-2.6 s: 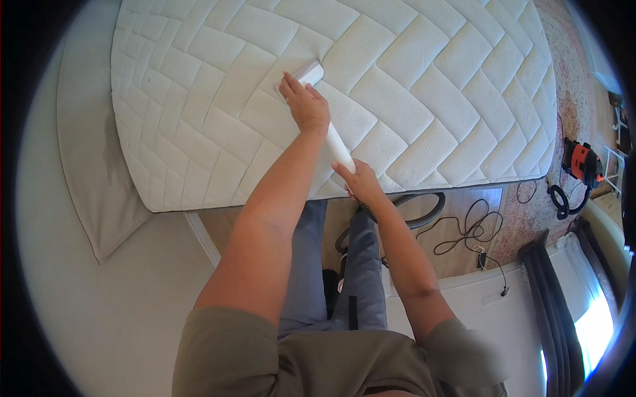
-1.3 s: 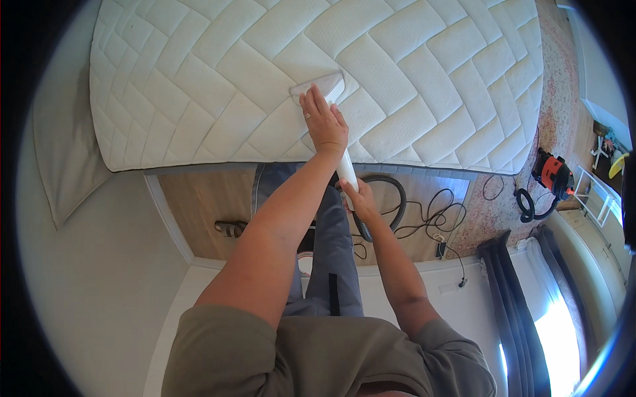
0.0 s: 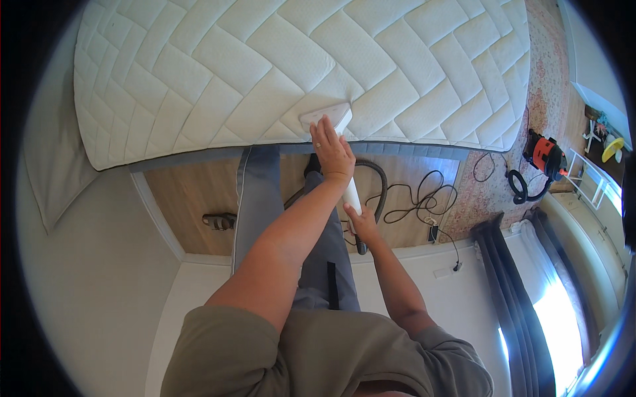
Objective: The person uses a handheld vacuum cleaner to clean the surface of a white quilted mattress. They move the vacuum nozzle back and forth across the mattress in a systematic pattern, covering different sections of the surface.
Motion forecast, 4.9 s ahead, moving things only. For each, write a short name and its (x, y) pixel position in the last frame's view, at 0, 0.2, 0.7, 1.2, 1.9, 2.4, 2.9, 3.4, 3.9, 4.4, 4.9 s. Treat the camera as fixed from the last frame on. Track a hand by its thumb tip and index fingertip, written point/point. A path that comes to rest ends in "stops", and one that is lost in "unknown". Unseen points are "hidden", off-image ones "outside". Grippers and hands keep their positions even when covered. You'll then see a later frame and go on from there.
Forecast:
white vacuum wand with nozzle and hose: (349, 185) (354, 194) (334, 158) (157, 9) outside outside outside (165, 5) (178, 13) (183, 17) (191, 25)
left hand: (343, 138)/(325, 117) (347, 146)/(329, 126) (323, 114)/(287, 89) outside outside outside outside outside outside outside outside
right hand: (344, 205)/(347, 215) (349, 214)/(352, 224) (335, 211)/(347, 217) (157, 34)/(172, 34) (141, 1)/(160, 11) (144, 5)/(160, 18) (148, 7)/(165, 21) (154, 13)/(172, 28) (168, 22)/(189, 38) (175, 28)/(196, 45) (184, 38)/(205, 57)

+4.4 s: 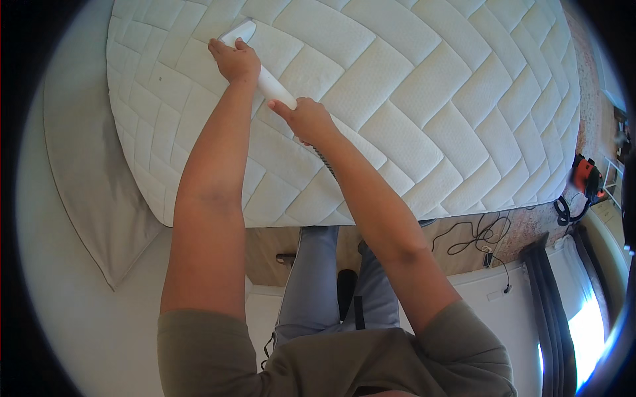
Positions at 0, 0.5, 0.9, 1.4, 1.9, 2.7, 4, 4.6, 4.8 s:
white vacuum wand with nozzle and hose: (267, 83) (283, 97) (309, 116) (331, 133) (356, 159) (389, 197) (429, 260) (408, 247) (320, 186)
left hand: (239, 40)/(211, 42) (253, 50)/(223, 50) unknown
right hand: (268, 104)/(292, 122) (285, 120)/(307, 137) (311, 140)/(330, 154) (335, 160)/(350, 170) (361, 186)/(370, 191) (393, 220)/(398, 221) (426, 274)/(426, 276) (411, 282)/(419, 279) (339, 226)/(351, 221)

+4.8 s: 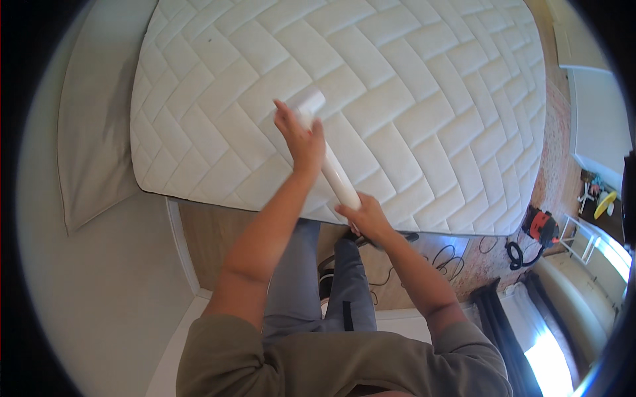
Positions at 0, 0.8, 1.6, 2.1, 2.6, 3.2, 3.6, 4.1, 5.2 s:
white vacuum wand with nozzle and hose: (332, 169) (258, 33) (259, 47) (271, 59) (281, 70) (296, 89) (306, 104) (313, 120) (348, 178)
left hand: (318, 122)/(276, 100) (238, 8)/(218, 3) (245, 16)/(221, 15) (257, 25)/(232, 21) (265, 34)/(240, 28) (280, 50)/(253, 42) unknown
right hand: (338, 207)/(345, 209) (251, 36)/(268, 59) (254, 54)/(272, 76) (267, 67)/(283, 90) (279, 80)/(294, 103) (295, 102)/(309, 126) (305, 119)/(317, 142) (314, 138)/(325, 160) (351, 196)/(355, 211)

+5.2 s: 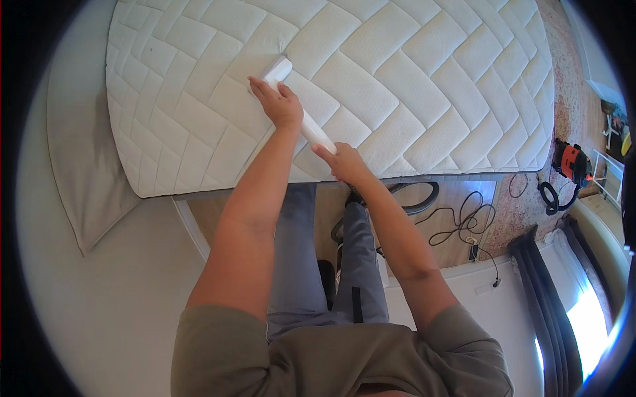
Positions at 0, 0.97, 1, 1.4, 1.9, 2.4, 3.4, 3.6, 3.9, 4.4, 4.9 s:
white vacuum wand with nozzle and hose: (309, 127) (363, 183) (365, 186) (377, 199) (390, 216) (397, 230) (198, 70) (179, 37) (187, 27) (186, 33) (191, 41)
left hand: (280, 83)/(251, 74) (342, 140)/(315, 124) (345, 142)/(318, 126) (360, 157)/(333, 140) (376, 175)/(353, 159) (386, 190)/(364, 174) (179, 39)/(149, 43) (165, 13)/(141, 19) (174, 11)/(151, 20) (174, 15)/(156, 22) (180, 20)/(163, 23)
right hand: (313, 146)/(330, 163) (362, 197)/(368, 208) (364, 199)/(369, 210) (375, 211)/(381, 220) (386, 227)/(391, 237) (394, 241)/(397, 251) (204, 95)/(222, 96) (174, 55)/(191, 58) (177, 40)/(197, 41) (181, 48)/(200, 48) (184, 60)/(203, 60)

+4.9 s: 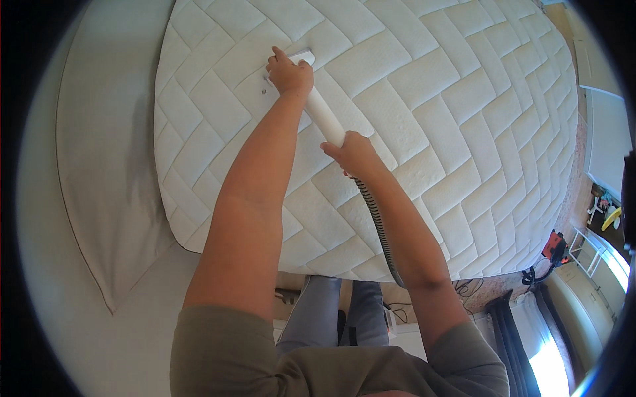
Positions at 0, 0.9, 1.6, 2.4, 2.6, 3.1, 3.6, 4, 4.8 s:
white vacuum wand with nozzle and hose: (322, 113) (322, 124) (325, 96) (332, 128) (336, 134) (344, 150) (352, 162) (356, 169) (365, 189)
left hand: (301, 63)/(271, 50) (305, 69)/(272, 55) (308, 47)/(274, 32) (316, 73)/(286, 55) (321, 78)/(290, 59) (328, 92)/(296, 73) (335, 105)/(303, 86) (340, 112)/(308, 92) (353, 132)/(322, 112)
right hand: (323, 148)/(340, 154) (323, 158)/(341, 160) (328, 131)/(344, 139) (333, 164)/(347, 167) (338, 169)/(352, 171) (348, 184)/(361, 186) (357, 199)/(368, 197) (359, 205)/(370, 202) (367, 223)/(378, 220)

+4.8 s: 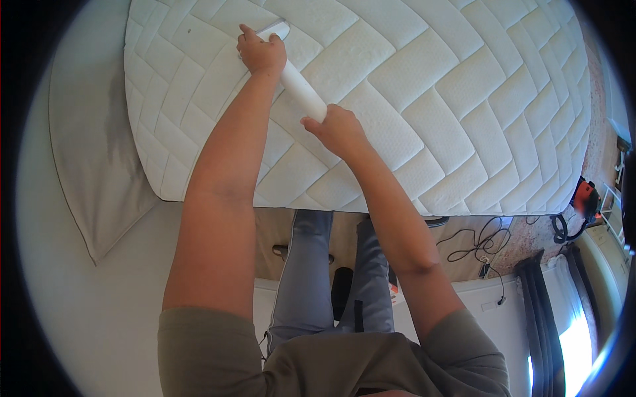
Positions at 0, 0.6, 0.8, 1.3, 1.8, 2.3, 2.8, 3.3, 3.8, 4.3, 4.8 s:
white vacuum wand with nozzle and hose: (299, 88) (322, 112) (335, 126) (359, 157) (384, 193) (400, 224) (416, 251) (396, 217) (199, 46) (205, 12) (195, 27)
left hand: (274, 36)/(239, 28) (296, 57)/(258, 46) (308, 68)/(270, 56) (337, 102)/(300, 84) (368, 142)/(336, 121) (392, 177)/(364, 157) (412, 208)/(388, 189) (383, 173)/(334, 144) (186, 11)/(159, 19) outside (183, 6)/(162, 10)
right hand: (303, 124)/(326, 125) (329, 153)/(348, 150) (341, 165)/(359, 161) (364, 194)/(381, 189) (385, 224)/(398, 219) (397, 248)/(407, 244) (411, 274)/(419, 272) (398, 258)/(410, 259) (200, 73)/(226, 80) (188, 29)/(216, 37) (189, 47)/(216, 52)

